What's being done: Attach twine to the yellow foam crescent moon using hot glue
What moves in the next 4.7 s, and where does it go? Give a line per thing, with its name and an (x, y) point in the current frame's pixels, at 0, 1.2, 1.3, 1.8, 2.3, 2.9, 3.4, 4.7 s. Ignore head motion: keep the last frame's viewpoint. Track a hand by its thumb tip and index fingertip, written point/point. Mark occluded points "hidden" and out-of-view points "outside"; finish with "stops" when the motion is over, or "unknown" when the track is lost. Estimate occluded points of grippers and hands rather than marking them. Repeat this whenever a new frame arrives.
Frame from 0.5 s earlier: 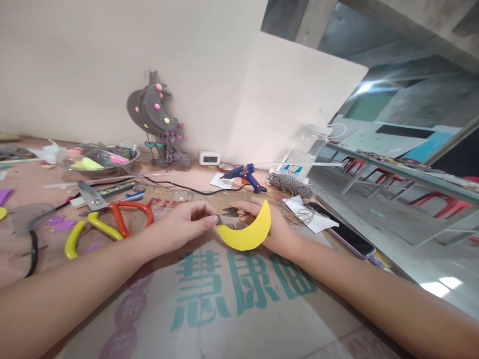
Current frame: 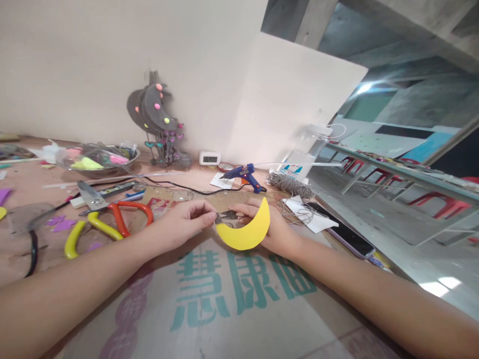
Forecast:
yellow foam crescent moon: (250, 236) (249, 238) (249, 238) (248, 238) (247, 236) (246, 236) (244, 227) (234, 230)
small metal thread snips: (234, 215) (232, 215) (232, 216) (235, 212) (236, 206) (238, 202) (235, 201) (234, 202)
left hand: (216, 216)/(214, 221) (216, 215)/(213, 221) (216, 215)/(213, 221) (217, 215)/(214, 220) (217, 214)/(215, 219) (217, 213)/(215, 219) (214, 208)/(212, 215) (211, 200)/(210, 209)
right hand: (240, 228)/(231, 210) (239, 226)/(230, 210) (239, 227)/(230, 209) (241, 224)/(231, 207) (243, 214)/(232, 203) (242, 211)/(233, 195) (248, 203)/(239, 198) (246, 231)/(243, 233)

